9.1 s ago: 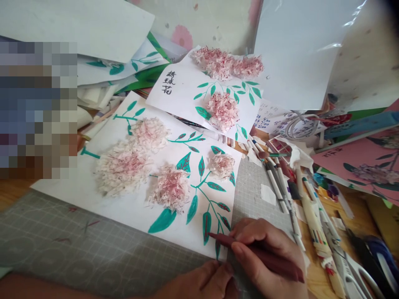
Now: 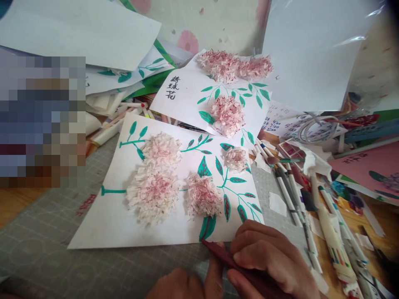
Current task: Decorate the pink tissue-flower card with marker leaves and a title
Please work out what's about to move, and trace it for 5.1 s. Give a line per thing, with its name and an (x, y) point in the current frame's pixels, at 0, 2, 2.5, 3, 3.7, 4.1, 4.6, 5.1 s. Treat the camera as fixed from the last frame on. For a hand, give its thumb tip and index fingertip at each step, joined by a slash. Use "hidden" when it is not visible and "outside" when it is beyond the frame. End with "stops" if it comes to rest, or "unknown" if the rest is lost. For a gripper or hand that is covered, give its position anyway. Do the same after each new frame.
white card with pink tissue flowers and green leaves: hidden hidden hidden hidden (183, 190) (181, 199) (177, 184) (175, 189)
dark red marker: (243, 270) (244, 250) (240, 256) (253, 268) (290, 193) (278, 197) (273, 195) (271, 193)
right hand: (233, 267)/(237, 281) (236, 244)/(241, 255) (235, 251)/(237, 263) (232, 254)/(244, 272) (277, 188)/(272, 173) (270, 192)/(262, 179) (263, 192)/(259, 178) (259, 194)/(257, 179)

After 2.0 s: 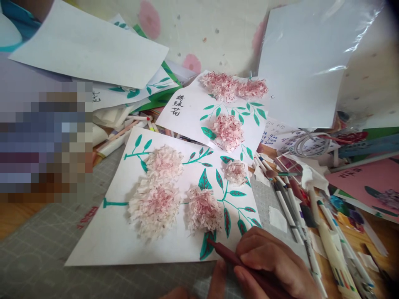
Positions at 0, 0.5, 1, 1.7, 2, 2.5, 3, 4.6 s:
white card with pink tissue flowers and green leaves: hidden hidden hidden (185, 203) (183, 213) (179, 196) (176, 202) hidden
dark red marker: (246, 269) (242, 276) (256, 289) (289, 208) (278, 212) (273, 210) (271, 208) hidden
right hand: (238, 262)/(243, 274) (236, 270)/(240, 283) (233, 273)/(246, 293) (277, 203)/(271, 187) (270, 207)/(262, 193) (263, 206)/(259, 192) (259, 208)/(257, 192) unknown

